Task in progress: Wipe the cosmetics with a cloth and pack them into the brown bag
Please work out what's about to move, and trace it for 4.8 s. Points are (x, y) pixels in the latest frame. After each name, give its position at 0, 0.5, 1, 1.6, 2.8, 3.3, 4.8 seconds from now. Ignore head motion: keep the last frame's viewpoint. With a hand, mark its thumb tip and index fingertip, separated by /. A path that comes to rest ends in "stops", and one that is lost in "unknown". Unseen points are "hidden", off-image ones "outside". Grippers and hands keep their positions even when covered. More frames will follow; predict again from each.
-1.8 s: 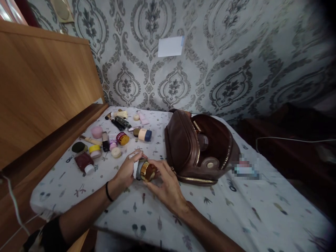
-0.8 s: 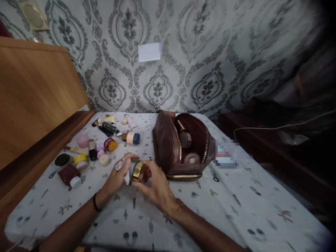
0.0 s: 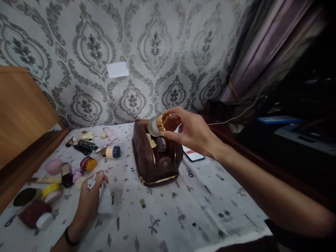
white wiping cloth: (98, 188) (107, 198) (111, 202) (114, 203) (114, 204) stops
left hand: (103, 171)/(105, 183) (109, 173)/(110, 184) (116, 176)/(116, 189) (119, 179)/(117, 191) (121, 181)/(119, 192) (119, 183)/(117, 194) (119, 183)/(117, 194)
right hand: (161, 134)/(161, 123) (160, 154)/(153, 147) (160, 158)/(154, 148) (159, 142)/(156, 141) (155, 150)/(151, 140) (158, 153)/(153, 148) unknown

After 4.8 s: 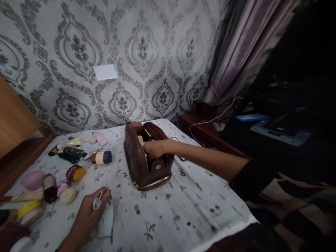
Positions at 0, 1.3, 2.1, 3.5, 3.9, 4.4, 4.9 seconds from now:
white wiping cloth: (105, 216) (96, 206) (97, 199) (110, 161) (111, 160) (106, 161) (104, 169)
left hand: (110, 191)/(108, 203) (98, 184)/(95, 193) (99, 187)/(99, 190) (106, 161)/(111, 151) (106, 162)/(111, 154) (102, 164)/(107, 157) (100, 168)/(109, 156)

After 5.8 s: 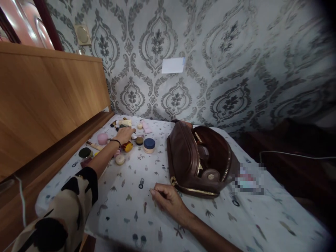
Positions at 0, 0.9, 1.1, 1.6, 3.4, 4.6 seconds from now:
white wiping cloth: (132, 134) (108, 123) (108, 123) (116, 138) (105, 136) (130, 135)
dark green bottle: hidden (107, 112) (107, 112) hidden (122, 134) (122, 134)
left hand: (131, 135)/(134, 132) (108, 117)/(108, 115) (108, 117)/(107, 115) (114, 140)/(121, 134) (108, 135)/(107, 134) (133, 132)/(134, 128)

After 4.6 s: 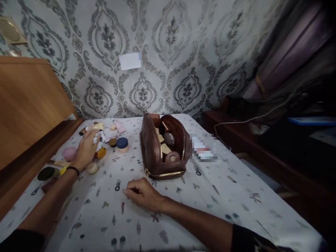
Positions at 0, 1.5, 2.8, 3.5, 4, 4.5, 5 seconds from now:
white wiping cloth: (98, 140) (89, 149) (113, 182) (111, 191) (110, 191) (109, 191) (107, 190)
red jar with gold lid: (101, 153) (101, 153) (129, 169) (129, 182) (129, 183) (127, 183) (126, 184)
left hand: (99, 136)/(101, 131) (92, 141)/(95, 140) (115, 160)/(124, 158) (121, 167)/(128, 166) (117, 163)/(122, 179) (114, 161)/(122, 175) (111, 159)/(119, 175)
right hand: (123, 192)/(133, 199) (122, 189)/(134, 197) (120, 179)/(125, 163) (119, 190)/(117, 174) (119, 192)/(113, 172) (113, 197)/(111, 174) (110, 200)/(110, 177)

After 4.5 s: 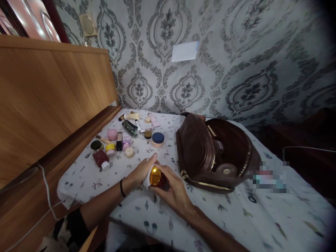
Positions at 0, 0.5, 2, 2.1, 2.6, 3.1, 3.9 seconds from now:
white wiping cloth: (148, 179) (147, 177) (153, 168) (157, 170) (154, 172) (145, 165) (148, 162)
red jar with gold lid: (157, 176) (156, 177) (157, 177) (162, 173) (161, 169) (155, 159) (147, 141)
left hand: (156, 153)/(159, 168) (154, 150)/(157, 167) (161, 165)/(163, 168) (167, 161)/(167, 167) (162, 152)/(162, 161) (148, 145)/(154, 157) (142, 143)/(152, 154)
right hand: (150, 186)/(152, 164) (150, 188)/(152, 167) (245, 192)/(232, 179) (245, 194)/(237, 175) (160, 177)/(156, 152) (151, 164)/(151, 148) (143, 146)/(145, 136)

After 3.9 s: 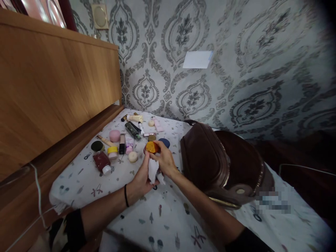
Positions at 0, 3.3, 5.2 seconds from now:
white wiping cloth: (154, 171) hidden (149, 199)
red jar with gold lid: (152, 148) (143, 148) (143, 148)
dark red bottle with white cap: (102, 162) (129, 146) (158, 200)
right hand: (149, 152)/(151, 142) (138, 141)/(138, 143) (180, 209)/(174, 194)

